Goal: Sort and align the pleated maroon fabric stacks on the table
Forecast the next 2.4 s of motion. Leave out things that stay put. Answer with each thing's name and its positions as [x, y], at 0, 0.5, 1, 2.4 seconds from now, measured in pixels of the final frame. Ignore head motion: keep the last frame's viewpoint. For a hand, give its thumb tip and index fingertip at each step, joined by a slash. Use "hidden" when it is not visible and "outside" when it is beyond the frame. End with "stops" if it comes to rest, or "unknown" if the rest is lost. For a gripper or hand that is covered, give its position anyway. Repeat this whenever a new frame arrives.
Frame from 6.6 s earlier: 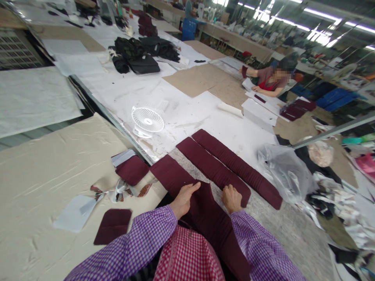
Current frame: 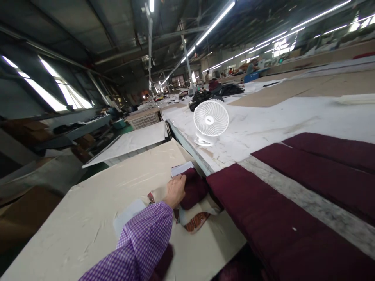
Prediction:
maroon fabric piece with rounded corners: [192, 188] [190, 196] outside hidden
left hand: [187, 185]/[185, 181] [188, 204]/[183, 197] outside unknown

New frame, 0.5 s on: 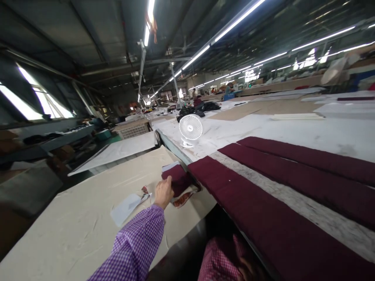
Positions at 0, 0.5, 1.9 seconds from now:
maroon fabric piece with rounded corners: [177, 180] [186, 240] outside
left hand: [175, 185]/[172, 182] [171, 237]/[175, 229] outside

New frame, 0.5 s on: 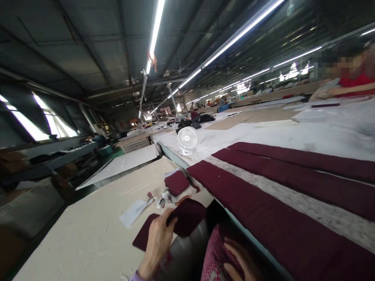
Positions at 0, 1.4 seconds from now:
maroon fabric piece with rounded corners: [187, 217] outside
left hand: [176, 215]/[179, 210] outside
right hand: [226, 261]/[221, 239] outside/[232, 247]

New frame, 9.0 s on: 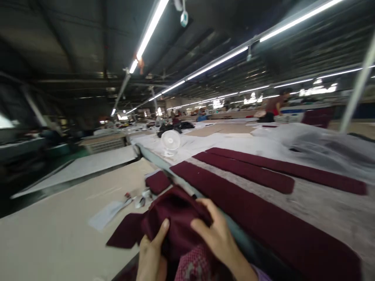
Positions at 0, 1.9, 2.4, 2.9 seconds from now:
maroon fabric piece with rounded corners: [175, 222] [141, 229] stops
left hand: [166, 219]/[162, 217] [112, 242]/[140, 214] [115, 241]/[139, 215] [121, 237]/[149, 212]

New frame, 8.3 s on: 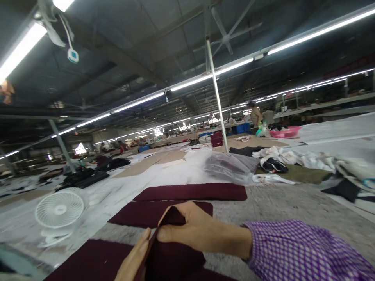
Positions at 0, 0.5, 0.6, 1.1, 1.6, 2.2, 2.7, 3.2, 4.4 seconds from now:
stack of maroon fabric pieces: [173, 251] outside outside outside outside outside outside outside outside
right hand: [156, 230]/[153, 228] [147, 269]/[148, 267] [143, 280]/[145, 265] [140, 276]/[147, 271] outside/[131, 266] outside/[137, 256] outside outside/[150, 269] outside/[145, 279]

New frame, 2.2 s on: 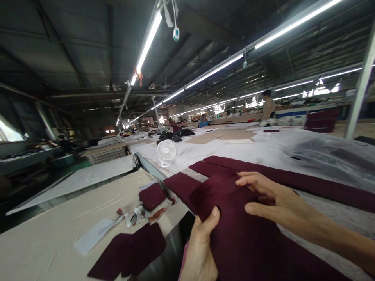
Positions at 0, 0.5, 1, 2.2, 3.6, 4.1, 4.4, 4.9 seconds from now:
stack of maroon fabric pieces: [237, 222] [241, 226] [240, 226] [236, 232] [232, 225] [231, 229] [232, 227] [230, 223]
left hand: [217, 205]/[216, 194] [222, 214]/[222, 202] [225, 213]/[223, 203] [223, 218]/[223, 212] [213, 208]/[210, 199] [192, 199]/[216, 195] [191, 200]/[214, 195] [186, 200]/[210, 192]
right hand: [241, 204]/[235, 187] [241, 207]/[241, 207] [241, 204]/[243, 200] [243, 217]/[240, 204] [238, 223]/[229, 219] [236, 217]/[241, 225] [236, 217]/[239, 224] [236, 217]/[246, 225]

